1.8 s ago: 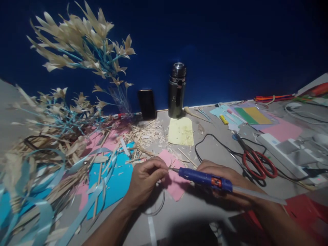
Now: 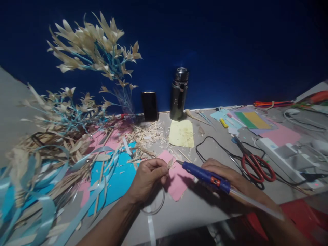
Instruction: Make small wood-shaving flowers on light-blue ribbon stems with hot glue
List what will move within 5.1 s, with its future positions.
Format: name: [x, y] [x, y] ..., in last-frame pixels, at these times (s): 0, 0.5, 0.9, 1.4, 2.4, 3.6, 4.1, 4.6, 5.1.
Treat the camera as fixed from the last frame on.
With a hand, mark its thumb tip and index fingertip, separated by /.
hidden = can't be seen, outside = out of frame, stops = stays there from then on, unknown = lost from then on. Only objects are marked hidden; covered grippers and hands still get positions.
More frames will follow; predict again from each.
blue hot glue gun: [206, 177] [212, 165] [216, 167] stops
small wood-shaving flower: [170, 164] [171, 164] [172, 167] [172, 167] [171, 167] [166, 164] [163, 159] [147, 150] [136, 145]
left hand: [169, 167]/[166, 172] [169, 166]/[167, 174] [173, 168]/[169, 175] [171, 167]/[169, 172] [169, 166]/[169, 170] [166, 164]/[164, 171] [160, 159]/[158, 166] [147, 150]/[145, 156] [138, 150]/[134, 158]
right hand: [211, 184]/[200, 180] [221, 170]/[211, 158] [172, 165]/[177, 171] [173, 164]/[176, 173] [174, 164]/[178, 170] [167, 163]/[167, 163] [169, 150]/[169, 156] [177, 172]/[180, 181] [180, 168]/[180, 176]

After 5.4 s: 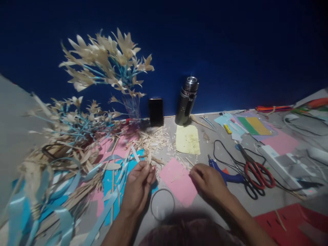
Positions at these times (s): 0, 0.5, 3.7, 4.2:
small wood-shaving flower: [150, 159] [147, 162] [145, 158] [167, 160]
thin wood-shaving petal: hidden hidden [164, 131] [172, 166]
left hand: [152, 165]/[149, 169] [151, 169]/[147, 172] [148, 163]/[146, 166] [170, 169]/[168, 168]
right hand: [193, 172]/[194, 179] [187, 152]/[187, 155] [161, 132]/[163, 134] [173, 167]/[172, 164]

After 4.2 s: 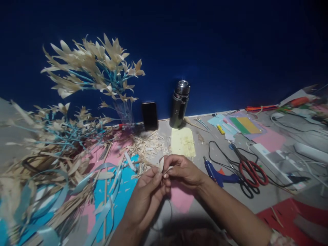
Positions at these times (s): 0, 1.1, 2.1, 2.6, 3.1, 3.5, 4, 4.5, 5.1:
small wood-shaving flower: [161, 166] [157, 173] [157, 175] [161, 177] [164, 180] [164, 181] [164, 180] [164, 178] [164, 190]
thin wood-shaving petal: [166, 172] [170, 173] [173, 168] [166, 184] [166, 181] [166, 181] [166, 180] [166, 180] hidden
left hand: [164, 175]/[162, 174] [158, 179]/[156, 183] [159, 182]/[155, 185] [163, 182]/[160, 187] [164, 180]/[163, 187] [165, 180]/[166, 188] [166, 181]/[167, 187] [165, 183]/[162, 188] [169, 190]/[167, 190]
right hand: [167, 173]/[166, 170] [169, 172]/[175, 175] [177, 167]/[177, 181] [171, 181]/[164, 184] [170, 178]/[166, 182] [171, 177]/[165, 182] [171, 178]/[166, 183] [172, 179]/[168, 182] [168, 191]/[168, 192]

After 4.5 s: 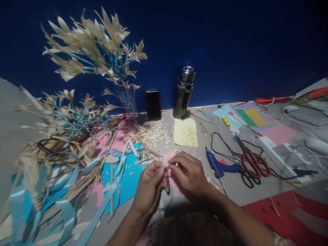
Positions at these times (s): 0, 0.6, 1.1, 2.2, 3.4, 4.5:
small wood-shaving flower: [165, 163] [165, 173] [168, 181] [171, 175] [171, 163] [178, 164]
left hand: [166, 167]/[163, 172] [169, 174]/[167, 174] [170, 180]/[168, 184] [171, 175]/[167, 179] [175, 170]/[171, 173] [180, 168]/[176, 171]
right hand: [172, 164]/[169, 166] [168, 175]/[168, 176] [172, 180]/[170, 185] [176, 185]/[176, 185] [175, 171]/[176, 168] [232, 173]/[221, 159]

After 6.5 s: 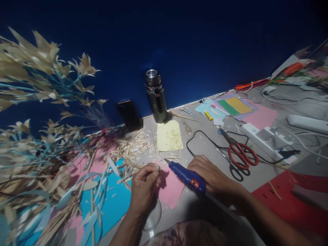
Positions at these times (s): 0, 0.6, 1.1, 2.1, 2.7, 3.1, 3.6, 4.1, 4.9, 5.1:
blue hot glue gun: [188, 177] [184, 183] [183, 180] [198, 178] stops
small wood-shaving flower: [157, 167] [156, 168] [156, 168] [156, 168] [158, 172] [161, 172] [160, 176] [160, 179] [161, 188] [161, 188]
left hand: [159, 171]/[156, 174] [158, 171]/[155, 175] [158, 172]/[154, 175] [160, 175]/[158, 179] [160, 177]/[160, 180] [162, 180]/[164, 188] [162, 183]/[163, 192] [161, 182]/[163, 193] [159, 184]/[160, 187] [159, 184]/[160, 187]
right hand: [191, 180]/[185, 179] [188, 183]/[186, 185] [187, 182]/[186, 183] [187, 177]/[184, 178] [165, 177]/[167, 181] [168, 169]/[170, 175] [165, 171]/[164, 176] [164, 175]/[162, 181] [164, 184]/[162, 186] [164, 184]/[163, 188]

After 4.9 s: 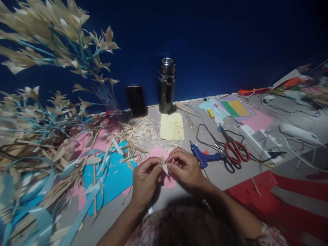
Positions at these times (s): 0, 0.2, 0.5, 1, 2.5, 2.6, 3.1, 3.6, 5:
small wood-shaving flower: [165, 167] [165, 166] [166, 168] [165, 170] [166, 169] [166, 169] [162, 162] [162, 162] [135, 161]
left hand: [163, 163]/[163, 166] [163, 164]/[164, 166] [163, 166]/[165, 171] [165, 170]/[163, 177] [164, 170]/[159, 174] [165, 170]/[160, 174] [161, 164]/[157, 168] [159, 165]/[157, 164] [136, 158]/[135, 167]
right hand: [168, 163]/[167, 164] [168, 163]/[168, 166] [168, 165]/[168, 167] [167, 171]/[167, 171] [162, 171]/[166, 171] [164, 168]/[166, 172] [167, 163]/[164, 167] [163, 163]/[165, 167] [177, 155]/[180, 161]

